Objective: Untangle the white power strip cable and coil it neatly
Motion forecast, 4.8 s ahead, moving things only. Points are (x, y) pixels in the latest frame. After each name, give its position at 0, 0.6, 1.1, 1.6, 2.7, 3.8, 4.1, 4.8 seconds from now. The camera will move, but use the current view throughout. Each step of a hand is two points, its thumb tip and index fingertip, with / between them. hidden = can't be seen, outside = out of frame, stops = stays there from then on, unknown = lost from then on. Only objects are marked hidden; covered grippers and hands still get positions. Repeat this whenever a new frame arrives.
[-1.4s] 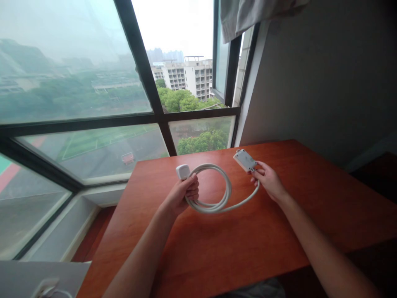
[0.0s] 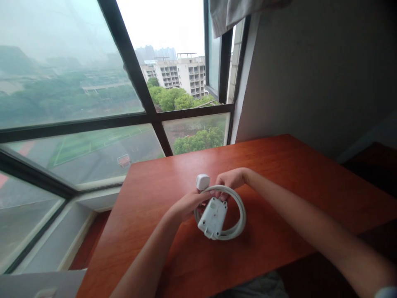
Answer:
white power strip with coiled cable: (218, 212) (210, 191) (218, 188) (220, 186) (221, 184) (222, 183) (222, 183) (240, 174)
left hand: (217, 193)/(216, 196) (202, 177)/(203, 182) (207, 176)/(208, 183) (205, 174)/(202, 185) (210, 173)/(208, 182) (208, 176)/(204, 183) (212, 177)/(206, 185) (231, 168)/(226, 172)
right hand: (226, 203)/(219, 202) (223, 185)/(222, 176) (232, 182)/(226, 175) (235, 181)/(228, 175) (235, 178)/(231, 168) (236, 178)/(233, 171) (237, 178)/(237, 173) (255, 171)/(254, 170)

